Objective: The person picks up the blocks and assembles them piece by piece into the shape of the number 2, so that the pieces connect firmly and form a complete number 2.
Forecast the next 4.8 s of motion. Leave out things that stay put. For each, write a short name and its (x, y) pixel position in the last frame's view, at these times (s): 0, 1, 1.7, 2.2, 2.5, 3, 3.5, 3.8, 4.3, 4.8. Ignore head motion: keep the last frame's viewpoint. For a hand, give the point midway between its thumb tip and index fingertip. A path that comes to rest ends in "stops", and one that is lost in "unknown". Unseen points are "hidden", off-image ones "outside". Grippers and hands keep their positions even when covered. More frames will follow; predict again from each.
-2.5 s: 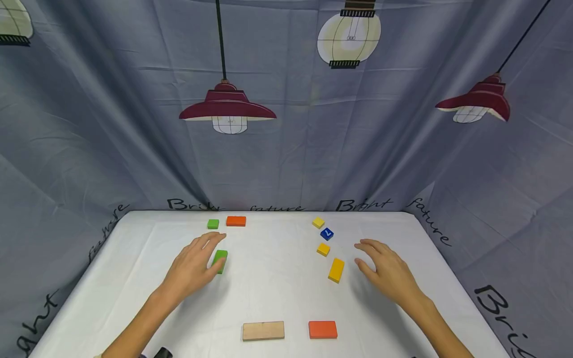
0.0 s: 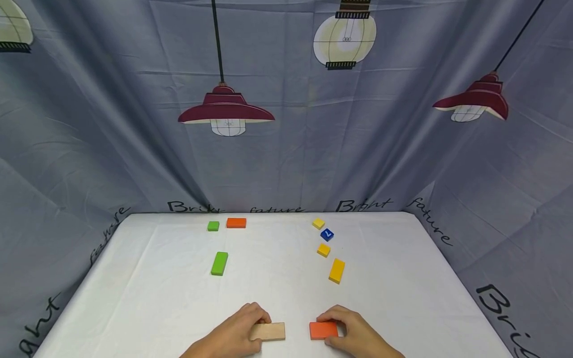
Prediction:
long natural wood block: (267, 331) (267, 298) (269, 293) stops
orange rectangular block: (323, 330) (323, 330) (324, 330) (324, 329) (323, 325) (316, 312) (306, 297) (303, 293) (298, 293) (296, 293)
left hand: (269, 338) (269, 302) (271, 298) stops
right hand: (325, 335) (324, 335) (325, 334) (325, 334) (323, 330) (317, 316) (310, 299) (305, 296) (301, 296) (296, 296)

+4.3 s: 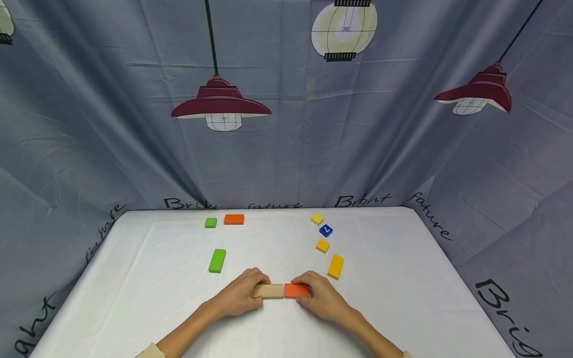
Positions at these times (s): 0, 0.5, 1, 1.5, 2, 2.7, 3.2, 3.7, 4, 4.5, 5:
green rectangular block: (218, 261) (218, 261) (218, 261) (218, 261) (218, 261) (218, 260) (218, 260) (237, 260) (248, 264) (263, 269) (267, 271)
left hand: (269, 294) (269, 294) (269, 294) (269, 292) (231, 260) (222, 260) (223, 261) (241, 260) (252, 264) (267, 270) (271, 272)
right hand: (300, 293) (295, 293) (286, 294) stops

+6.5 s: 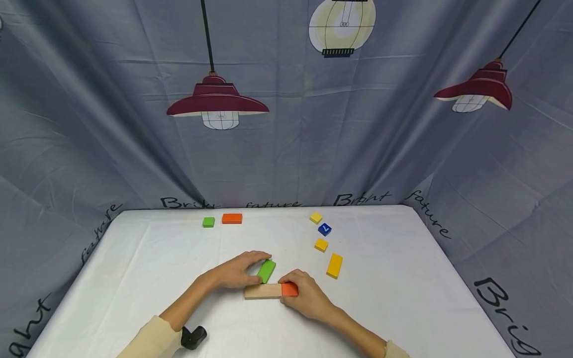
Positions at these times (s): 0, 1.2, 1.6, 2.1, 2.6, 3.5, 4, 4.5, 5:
left hand: (271, 269) (272, 283) (272, 288) stops

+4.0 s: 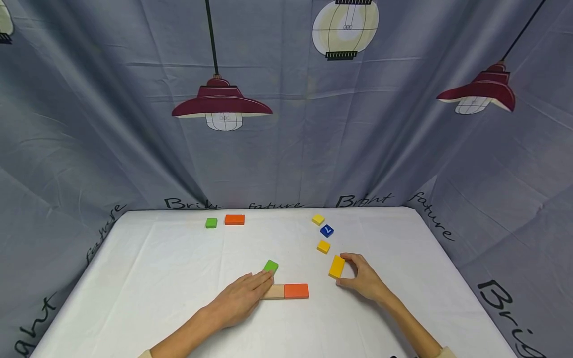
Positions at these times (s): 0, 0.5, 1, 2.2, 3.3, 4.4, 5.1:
yellow rectangular block: (337, 266) (337, 266) (332, 263) (291, 252) (280, 253) stops
right hand: (344, 269) (344, 269) (340, 265) (298, 255) (287, 255) stops

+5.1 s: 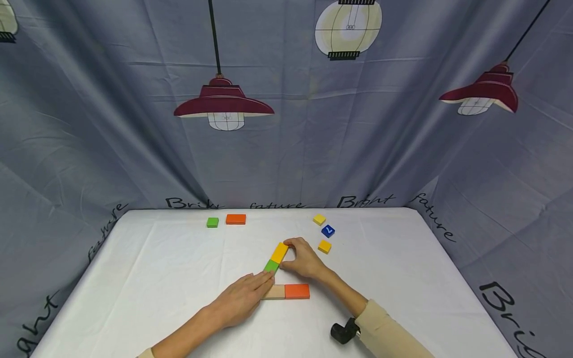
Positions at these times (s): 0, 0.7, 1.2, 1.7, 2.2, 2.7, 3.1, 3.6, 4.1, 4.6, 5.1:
small yellow square block: (325, 247) (325, 247) (325, 247) (325, 247) (324, 246) (324, 246) (323, 244) (314, 239) (303, 234) (292, 235) (287, 237)
right hand: (287, 256) (294, 246) (310, 241) (328, 243) (331, 247) (331, 248) (329, 246) (320, 241) (309, 235) (298, 237) (294, 238)

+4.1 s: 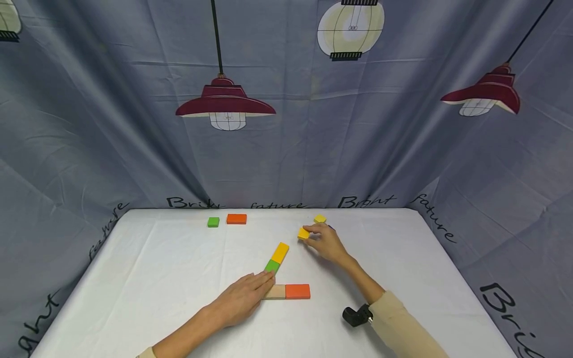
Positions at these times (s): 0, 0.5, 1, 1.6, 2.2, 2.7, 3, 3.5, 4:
small yellow square block: (304, 234) (292, 235) (287, 237) stops
right hand: (310, 235) (298, 237) (294, 238) (292, 239) (291, 239) (292, 239) (292, 239) (292, 240) (307, 234)

